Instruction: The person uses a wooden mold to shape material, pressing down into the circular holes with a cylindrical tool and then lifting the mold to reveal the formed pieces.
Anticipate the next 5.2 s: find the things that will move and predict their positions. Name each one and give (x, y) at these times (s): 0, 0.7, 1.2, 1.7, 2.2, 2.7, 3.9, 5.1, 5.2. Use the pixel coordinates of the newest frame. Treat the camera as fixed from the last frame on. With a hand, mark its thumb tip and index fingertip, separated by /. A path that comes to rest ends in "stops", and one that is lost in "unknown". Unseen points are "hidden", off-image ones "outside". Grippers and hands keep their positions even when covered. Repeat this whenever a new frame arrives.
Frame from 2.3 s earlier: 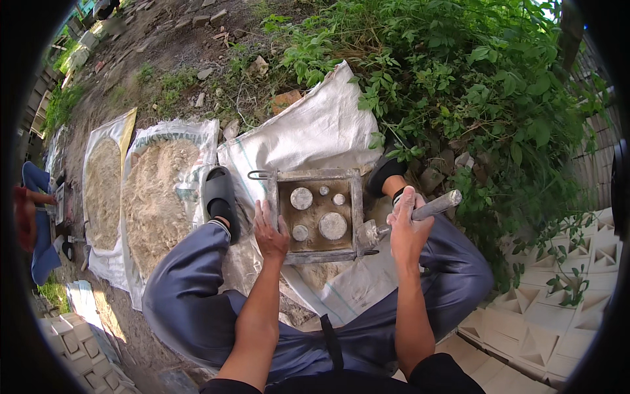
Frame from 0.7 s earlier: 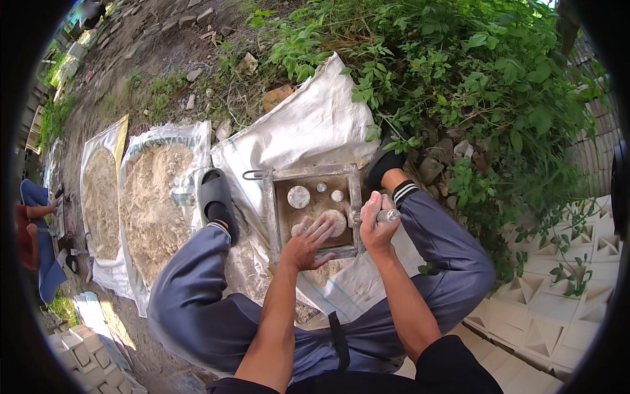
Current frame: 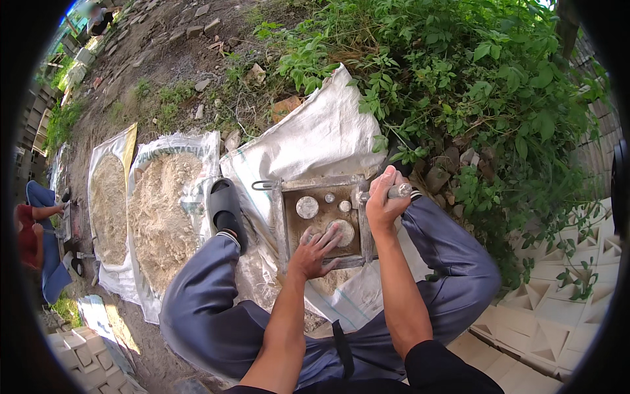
dusty metal-headed hammer: (380, 195) (378, 205) (386, 225) (385, 248) (383, 259) (390, 215) (371, 187) (316, 185) (317, 184)
right hand: (377, 168)/(371, 182) (383, 180)/(374, 200) (394, 201)/(386, 218) (390, 227)/(382, 241) (387, 236)/(378, 252) (396, 185)/(383, 202) (384, 156)/(377, 180) (307, 166)/(313, 184) (308, 165)/(314, 185)

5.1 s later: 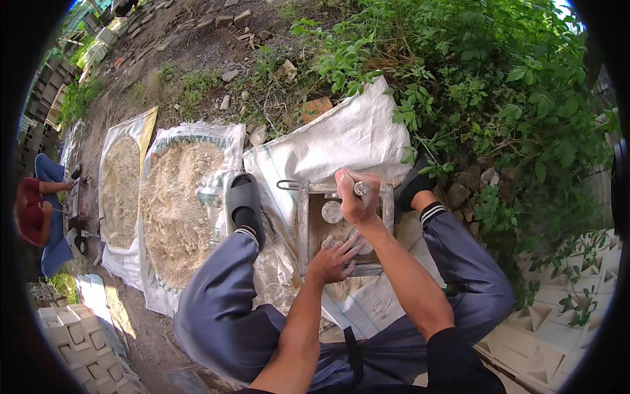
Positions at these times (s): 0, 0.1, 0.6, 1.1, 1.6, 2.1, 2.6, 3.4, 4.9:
dusty metal-headed hammer: (351, 191) (354, 191) (333, 187) (397, 220) (400, 243) (402, 244) (400, 233) stops
left hand: (353, 264)/(360, 245) (352, 266)/(358, 248) (353, 266)/(357, 250) (350, 254)/(359, 233) (328, 244)/(324, 224) (333, 243)/(337, 227) (335, 228)/(335, 219) (343, 261)/(309, 241) (374, 270)/(358, 255)
right hand: (346, 172)/(348, 190) (348, 171)/(349, 191) (318, 169)/(324, 187) (413, 186)/(408, 218) (404, 218)/(401, 236) (400, 215)/(398, 235) (404, 200)/(398, 217) (397, 198)/(395, 217) (392, 197)/(388, 215)

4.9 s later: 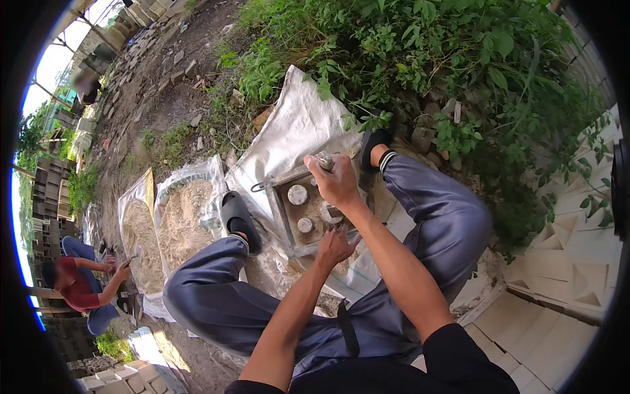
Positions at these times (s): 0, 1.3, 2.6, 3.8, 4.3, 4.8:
dusty metal-headed hammer: (330, 187) (341, 209) (347, 228) (344, 239) (317, 248) (307, 258)
left hand: (361, 236)/(345, 228) (339, 241)/(333, 237) (329, 247)/(324, 245) (290, 224)/(287, 226) (289, 224)/(301, 224) (287, 225)/(300, 226)
right hand: (307, 157)/(317, 174) (340, 176)/(351, 201) (340, 209)/(349, 225) (338, 218)/(346, 240) (307, 234)/(317, 253) (292, 245)/(302, 259)

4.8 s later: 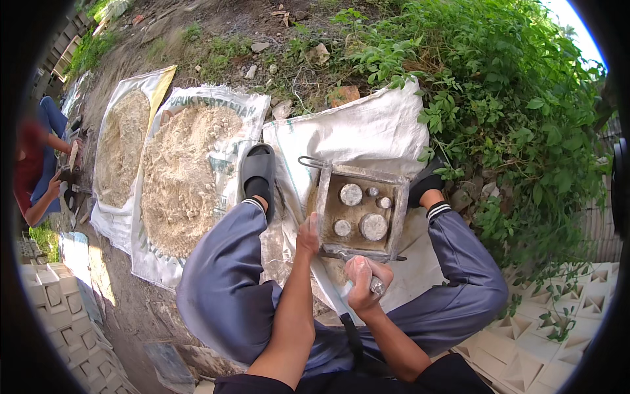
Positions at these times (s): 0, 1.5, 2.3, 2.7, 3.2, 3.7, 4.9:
dusty metal-headed hammer: (364, 276) (410, 266) (389, 272) (379, 273) (363, 264) (371, 268) (408, 278)
right hand: (356, 256)/(354, 273) (411, 257)/(407, 274) (389, 268)/(387, 282) (379, 262)/(377, 279) (365, 258)/(361, 275) (372, 267)/(370, 280) (412, 271)/(406, 285)

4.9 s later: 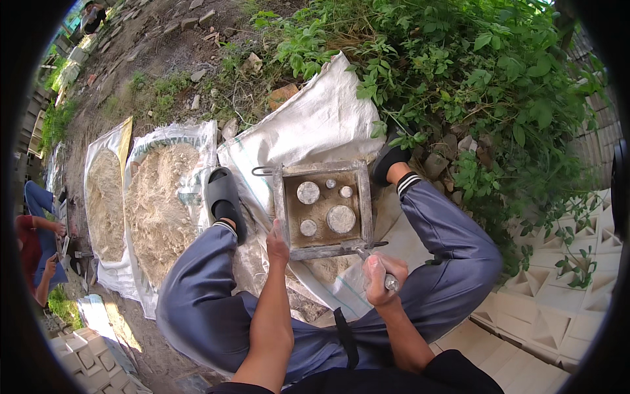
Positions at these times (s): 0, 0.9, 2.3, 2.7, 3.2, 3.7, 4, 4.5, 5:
dusty metal-headed hammer: (376, 268) (364, 271) (319, 270) (322, 275) (343, 267) (359, 263) (371, 259) (375, 261) (412, 246)
left hand: (278, 221)/(286, 226) (282, 219)/(287, 220) (284, 219)/(291, 221) (282, 221)/(288, 223) (281, 222)/(287, 225) (279, 222)/(289, 229) (278, 222)/(288, 229) (279, 221)/(288, 228) (279, 216)/(279, 216)
right hand: (377, 260)/(378, 275) (357, 257)/(360, 273) (315, 265)/(317, 278) (313, 269)/(317, 282) (340, 263)/(342, 278) (362, 260)/(363, 275) (371, 254)/(375, 272) (374, 257)/(375, 270) (425, 220)/(425, 248)

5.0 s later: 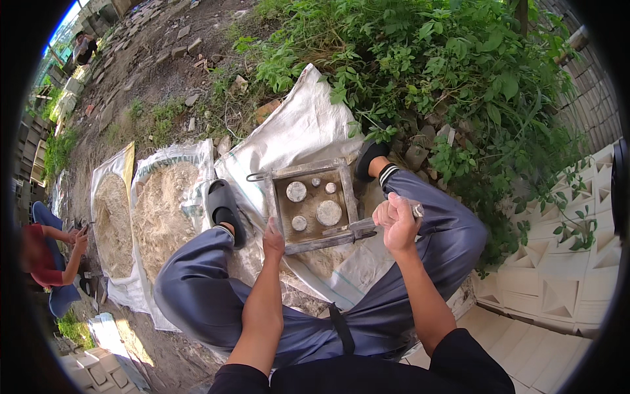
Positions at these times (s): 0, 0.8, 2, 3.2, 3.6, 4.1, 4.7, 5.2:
dusty metal-headed hammer: (384, 221) (374, 226) (365, 232) (361, 194) (361, 190) (356, 190) stops
left hand: (272, 219)/(273, 221) (287, 257)/(282, 254) (334, 261)/(333, 243) (316, 237)/(310, 204) (313, 231)/(312, 205) (309, 213)/(311, 212) (302, 227)/(289, 210) (318, 229)/(312, 212)
right hand: (392, 195)/(398, 222) (372, 222)/(372, 228) (364, 225)/(369, 228) (376, 161)/(372, 185) (378, 156)/(373, 182) (371, 156)/(369, 182) (368, 154)/(365, 180) (367, 153)/(363, 179)

